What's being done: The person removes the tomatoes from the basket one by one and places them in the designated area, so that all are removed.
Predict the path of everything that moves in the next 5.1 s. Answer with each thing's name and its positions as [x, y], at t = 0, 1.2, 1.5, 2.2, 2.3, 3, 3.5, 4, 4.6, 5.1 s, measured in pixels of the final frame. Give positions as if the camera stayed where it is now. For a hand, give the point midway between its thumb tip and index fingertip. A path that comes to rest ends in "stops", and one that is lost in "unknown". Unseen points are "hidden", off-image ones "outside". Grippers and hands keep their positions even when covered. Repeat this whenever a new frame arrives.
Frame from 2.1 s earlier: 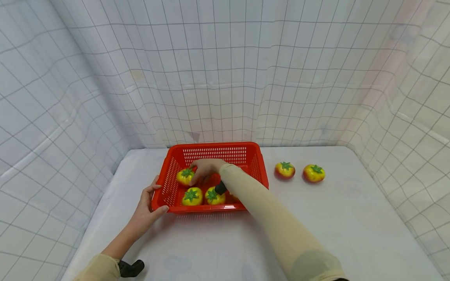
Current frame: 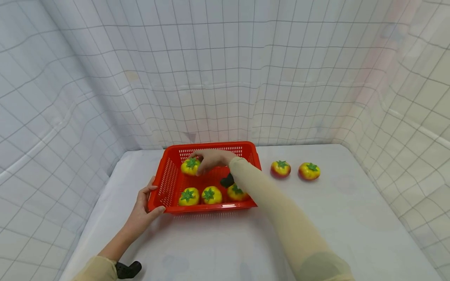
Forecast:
yellow-red tomato with green stem: [191, 166] [213, 156] [222, 154] [246, 149] [250, 149] [276, 148] [296, 150] [311, 153] [331, 159] [337, 167]
right hand: [186, 167] [207, 157] [217, 154] [241, 150] [244, 150] [271, 149] [289, 150] [304, 152] [324, 158] [331, 166]

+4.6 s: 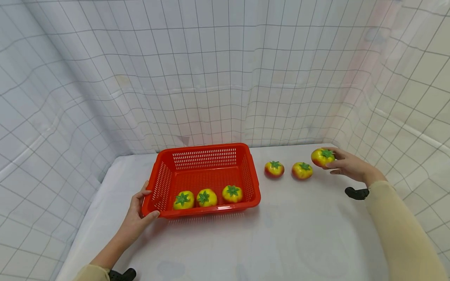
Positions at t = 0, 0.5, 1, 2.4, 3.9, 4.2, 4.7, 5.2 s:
yellow-red tomato with green stem: [323, 158] [329, 165] [325, 168] stops
right hand: [316, 157] [323, 165] [319, 168] [330, 168] [300, 151] [286, 152] [257, 155] [230, 159]

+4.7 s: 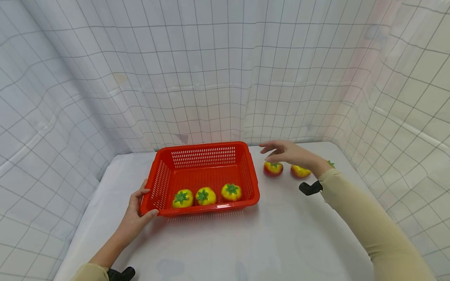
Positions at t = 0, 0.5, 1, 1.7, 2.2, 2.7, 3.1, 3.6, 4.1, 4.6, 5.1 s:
right hand: [256, 154] [229, 157] [209, 162] [190, 171] [180, 183] [175, 193] [175, 196] [176, 200] [177, 200] [177, 201] [175, 195]

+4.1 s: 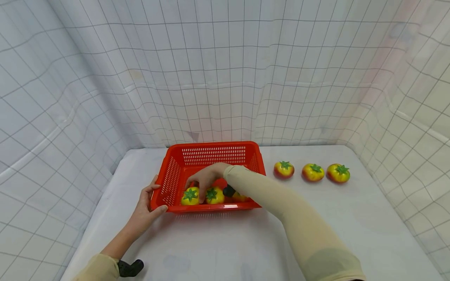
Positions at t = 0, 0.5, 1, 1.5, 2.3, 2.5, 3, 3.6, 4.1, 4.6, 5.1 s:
yellow-red tomato with green stem: [191, 197] [192, 197] [191, 191] [192, 181] [213, 160] [222, 156] [245, 152] [262, 153] [273, 158] [283, 166] [286, 180]
right hand: [186, 197] [185, 198] [184, 192] [185, 181] [206, 160] [216, 156] [238, 152] [255, 153] [265, 157] [276, 166] [280, 179]

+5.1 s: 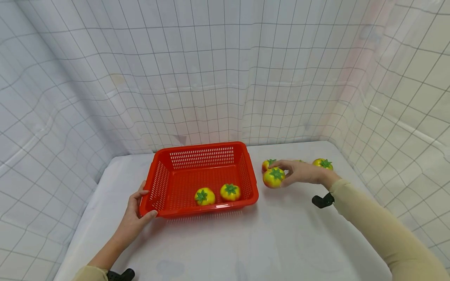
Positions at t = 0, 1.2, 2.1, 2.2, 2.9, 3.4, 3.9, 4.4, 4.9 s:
yellow-red tomato with green stem: [274, 177] [277, 193] stops
right hand: [268, 177] [271, 192] [270, 193] [270, 192] [271, 192] [274, 190] [283, 180] [272, 168] [252, 166]

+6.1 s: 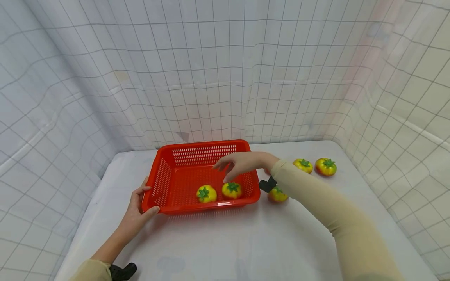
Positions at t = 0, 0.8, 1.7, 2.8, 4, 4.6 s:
yellow-red tomato with green stem: [206, 194] [206, 194] [206, 194] [205, 194] [202, 183] [209, 174]
right hand: [211, 176] [199, 184] [198, 194] [197, 195] [194, 183] [201, 174]

